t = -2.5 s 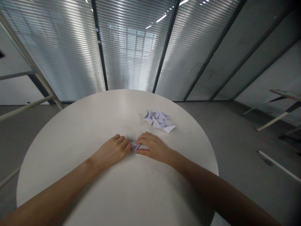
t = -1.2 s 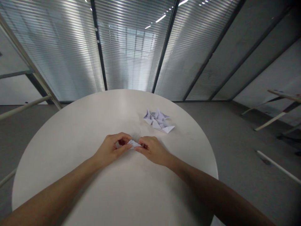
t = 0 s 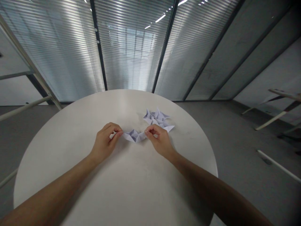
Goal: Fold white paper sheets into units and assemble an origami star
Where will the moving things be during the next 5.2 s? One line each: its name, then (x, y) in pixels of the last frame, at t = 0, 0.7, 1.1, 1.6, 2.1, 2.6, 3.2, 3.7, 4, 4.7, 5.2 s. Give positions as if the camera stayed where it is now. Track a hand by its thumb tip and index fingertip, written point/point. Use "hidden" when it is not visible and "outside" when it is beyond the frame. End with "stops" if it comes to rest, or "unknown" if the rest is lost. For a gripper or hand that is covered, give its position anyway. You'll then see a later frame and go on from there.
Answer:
white folded paper boat: (135, 136) (136, 131) (127, 136) (130, 136) (131, 140) (133, 143) (134, 138) (134, 138) (132, 139) (133, 137) (132, 136)
left hand: (121, 132)/(122, 134) (120, 129)/(119, 130) (132, 147)/(132, 131) (127, 136)/(124, 131) (132, 143)/(130, 137) (133, 145)/(130, 145) (130, 140)/(127, 138) (129, 140)/(126, 135) (131, 142)/(131, 142) (128, 135)/(127, 136) (128, 135)/(129, 133)
right hand: (146, 132)/(146, 134) (153, 125)/(154, 128) (144, 132)/(145, 134) (139, 140)/(142, 134) (135, 146)/(141, 150) (135, 150)/(142, 153) (140, 146)/(144, 150) (142, 142)/(145, 147) (135, 148)/(138, 146) (138, 143)/(144, 149) (136, 143)/(137, 139)

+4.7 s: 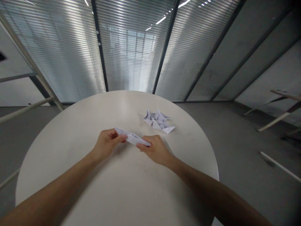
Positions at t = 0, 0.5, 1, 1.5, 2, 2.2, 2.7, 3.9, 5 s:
white folded paper boat: (133, 138) (131, 137) (128, 139) (127, 139) (127, 140) (131, 136) (162, 115) (162, 121) (166, 125)
left hand: (128, 136)/(126, 138) (127, 136)/(128, 134) (125, 133)/(126, 135) (119, 139)/(125, 134) (123, 135)/(124, 134) (124, 132)/(124, 130) (123, 132)/(123, 131) (116, 127)/(115, 125) (124, 219)/(135, 169)
right hand: (138, 145)/(143, 151) (136, 145)/(137, 140) (137, 147)/(134, 146) (134, 150)/(134, 145) (139, 145)/(134, 146) (142, 141)/(139, 142) (167, 120)/(167, 122) (172, 119)/(171, 118) outside/(144, 173)

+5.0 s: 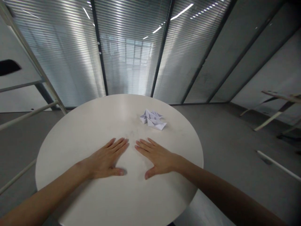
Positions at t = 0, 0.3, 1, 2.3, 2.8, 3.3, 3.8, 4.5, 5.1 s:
white folded paper boat: (153, 117) (153, 117) (153, 117) (131, 122) (131, 123) (131, 124) (131, 124) (132, 123) (135, 124)

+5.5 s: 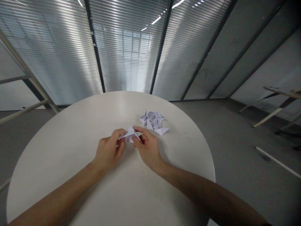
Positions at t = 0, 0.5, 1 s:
left hand: (123, 138)/(125, 132) (130, 139)/(128, 134) (126, 138)/(122, 134)
right hand: (134, 138)/(133, 128) (136, 138)/(131, 137) (135, 137)/(135, 132)

